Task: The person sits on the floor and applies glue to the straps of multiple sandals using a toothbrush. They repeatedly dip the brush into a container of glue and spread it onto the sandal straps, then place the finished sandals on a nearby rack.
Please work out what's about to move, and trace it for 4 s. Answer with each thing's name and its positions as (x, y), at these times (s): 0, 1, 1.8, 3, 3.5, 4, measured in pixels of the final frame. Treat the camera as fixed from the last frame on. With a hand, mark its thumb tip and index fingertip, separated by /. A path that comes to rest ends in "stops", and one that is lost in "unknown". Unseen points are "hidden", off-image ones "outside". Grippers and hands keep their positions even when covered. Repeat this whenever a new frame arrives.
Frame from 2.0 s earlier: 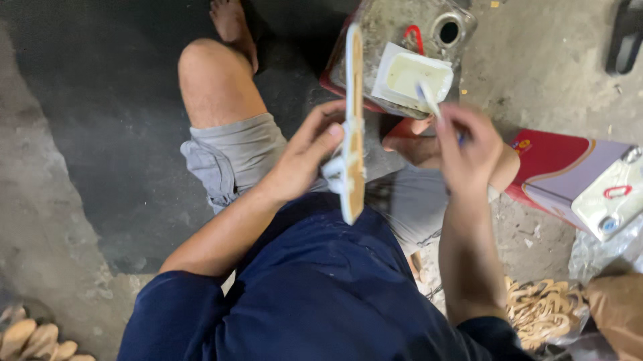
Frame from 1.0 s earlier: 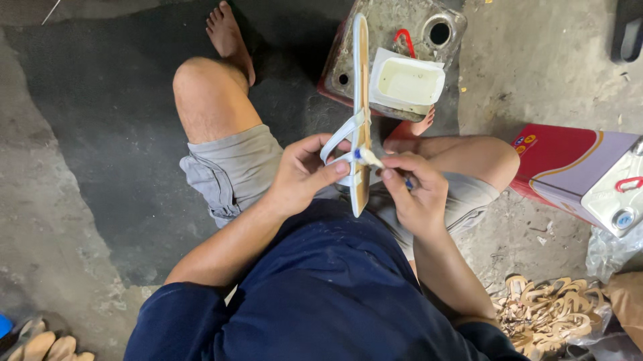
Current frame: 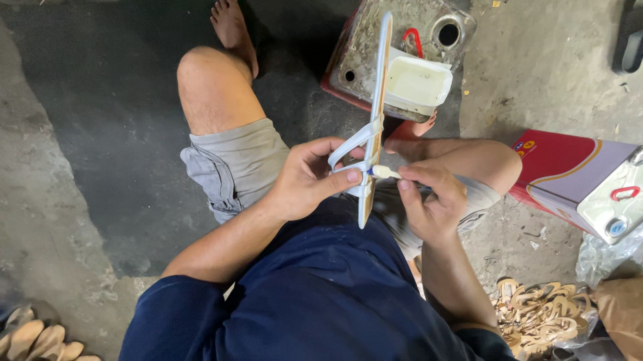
white and blue toothbrush: (399, 176) (419, 127) (493, 95) outside outside (634, 63)
white strappy sandal with tan sole: (374, 122) (375, 113) (371, 143) hidden hidden hidden
left hand: (357, 176)/(363, 158) (336, 167)/(346, 151) (402, 189)/(402, 151) unknown
right hand: (402, 177)/(405, 173) (402, 143)/(393, 138) (461, 114)/(451, 119) (613, 32)/(614, 46) (609, 32)/(613, 47) (579, 55)/(587, 69)

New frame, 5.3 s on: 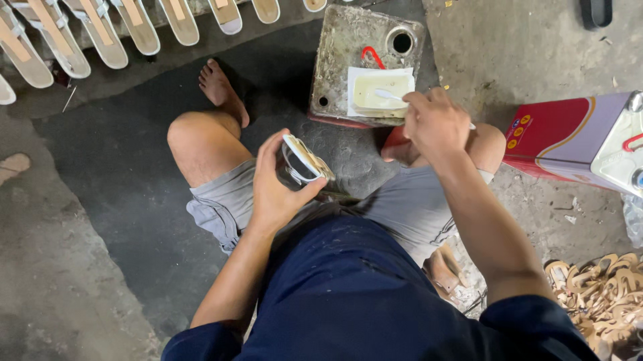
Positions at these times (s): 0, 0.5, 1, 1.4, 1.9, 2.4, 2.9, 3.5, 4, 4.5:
white and blue toothbrush: (412, 103) (363, 175) (361, 175) (356, 180) (363, 178) (368, 175) (371, 190) (368, 192) (374, 203) (372, 199)
white strappy sandal with tan sole: (305, 160) (319, 141) (319, 145) (327, 155) (340, 178) (344, 192) (345, 191) (345, 212) (345, 220) (346, 220)
left hand: (321, 181)/(283, 133) (330, 180)/(309, 164) (334, 188)/(320, 177) (336, 197)/(316, 183) (343, 217)/(321, 178) (346, 234)/(320, 172) (342, 231)/(321, 154) (331, 231)/(321, 148) (320, 216)/(320, 145) (332, 234)/(327, 156)
right hand: (411, 110)/(407, 102) (369, 183)/(367, 170) (366, 177)/(366, 169) (361, 186)/(361, 177) (367, 179)/(368, 173) (374, 179)/(377, 174) (371, 188)/(375, 184) (371, 191)/(370, 187) (378, 200)/(378, 195) (376, 199)/(377, 195)

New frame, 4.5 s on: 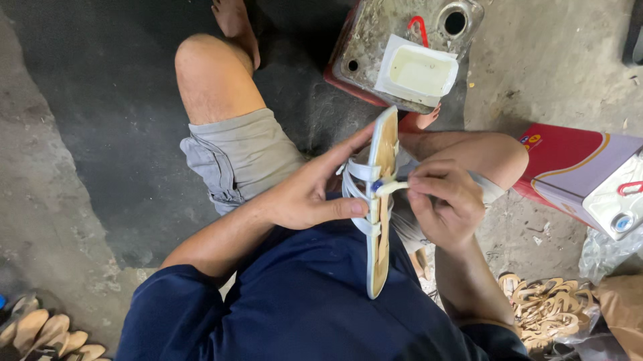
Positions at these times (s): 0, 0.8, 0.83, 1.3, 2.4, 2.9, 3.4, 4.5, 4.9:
white and blue toothbrush: (407, 185) (407, 190) (410, 192) (397, 203) (473, 121) (395, 163) (400, 185) (402, 195) (437, 226)
white strappy sandal with tan sole: (380, 201) (372, 199) (372, 199) (368, 194) (348, 154) (369, 168) (362, 156) (359, 149) (380, 138)
left hand: (364, 213)/(373, 126) (360, 195)/(366, 117) (360, 194)/(366, 117) (349, 190)/(362, 114) (330, 149)/(322, 100) (358, 174)/(346, 101) (352, 157)/(333, 92) (347, 151)/(327, 87) (350, 136)/(329, 81)
right hand: (410, 185)/(416, 181) (417, 189)/(421, 185) (418, 190)/(421, 186) (399, 203)/(403, 195) (452, 112)/(452, 106) (398, 168)/(401, 159) (402, 184)/(406, 180) (406, 195)/(409, 189) (404, 191)/(428, 183)

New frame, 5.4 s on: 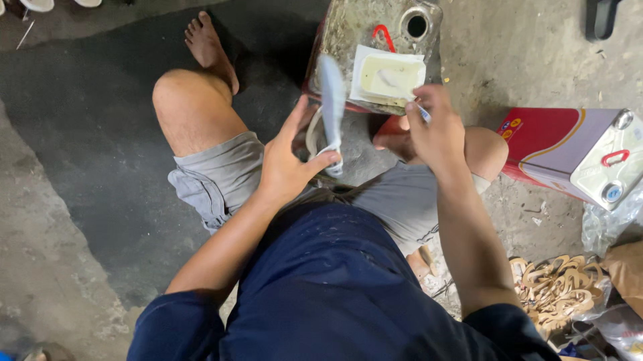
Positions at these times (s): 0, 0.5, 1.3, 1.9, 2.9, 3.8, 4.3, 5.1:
white and blue toothbrush: (410, 98) (424, 124) (360, 185) (362, 194) (387, 130) (376, 158) (370, 168) (390, 169)
white strappy sandal with tan sole: (331, 115) (314, 140) (331, 152) (327, 147) (341, 169) (337, 167) (333, 155) (330, 139)
left hand: (335, 156)/(304, 102) (325, 158)/(298, 121) (331, 157)/(318, 149) (328, 156)/(315, 130) (327, 185)/(342, 133) (319, 178)/(336, 124) (315, 168)/(325, 114) (313, 157)/(316, 111)
right hand: (410, 103)/(416, 91) (423, 123)/(423, 115) (363, 188)/(361, 179) (365, 196)/(364, 187) (390, 135)/(391, 126) (379, 158)/(381, 155) (376, 170)/(374, 165) (392, 169)/(389, 160)

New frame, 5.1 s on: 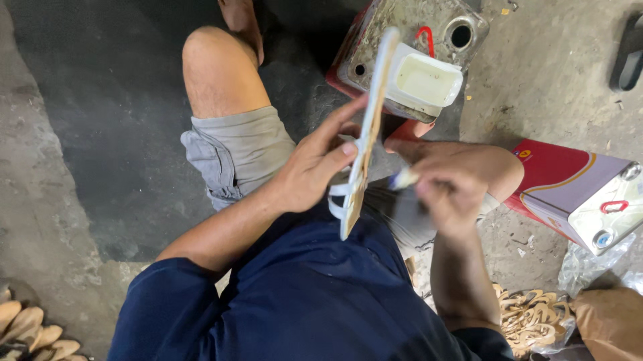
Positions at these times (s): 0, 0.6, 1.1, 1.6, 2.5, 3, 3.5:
white and blue toothbrush: (417, 178) (453, 126) (400, 164) (399, 180) (403, 186) (403, 178) (447, 111)
white strappy sandal with tan sole: (367, 135) (348, 116) (378, 111) (376, 110) (379, 112) (384, 118) (355, 124)
left hand: (347, 150)/(357, 104) (324, 132)/(336, 125) (359, 168)/(365, 142) (358, 167)/(365, 141) (360, 169)/(368, 144) (354, 167)/(363, 143) (395, 180)/(398, 153)
right hand: (418, 177)/(418, 168) (456, 127)/(456, 117) (400, 169)/(404, 162) (401, 179)/(405, 174) (405, 185)/(408, 182) (406, 181)/(408, 173) (426, 139)/(407, 118)

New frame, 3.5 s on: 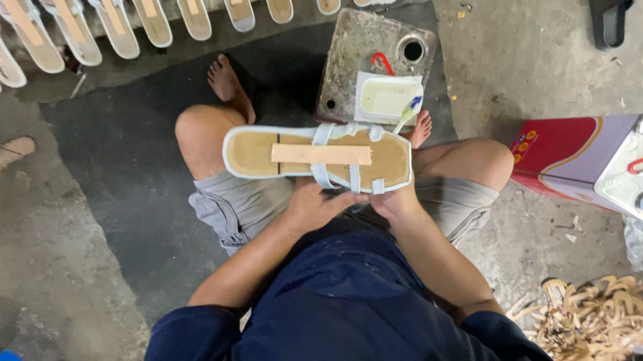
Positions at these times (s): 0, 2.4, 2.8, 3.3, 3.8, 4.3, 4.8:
white and blue toothbrush: (400, 125) (560, 41) (523, 21) (537, 54) (357, 212) (383, 206) (401, 215)
white strappy sandal with tan sole: hidden hidden (281, 105) (359, 128) (313, 173) (319, 199) (312, 214)
right hand: (387, 154)/(369, 139) (526, 43)/(535, 51) (497, 36)/(507, 33) (515, 71)/(504, 79) (353, 239)/(363, 226) (359, 233)/(353, 225) (402, 228)/(401, 218)

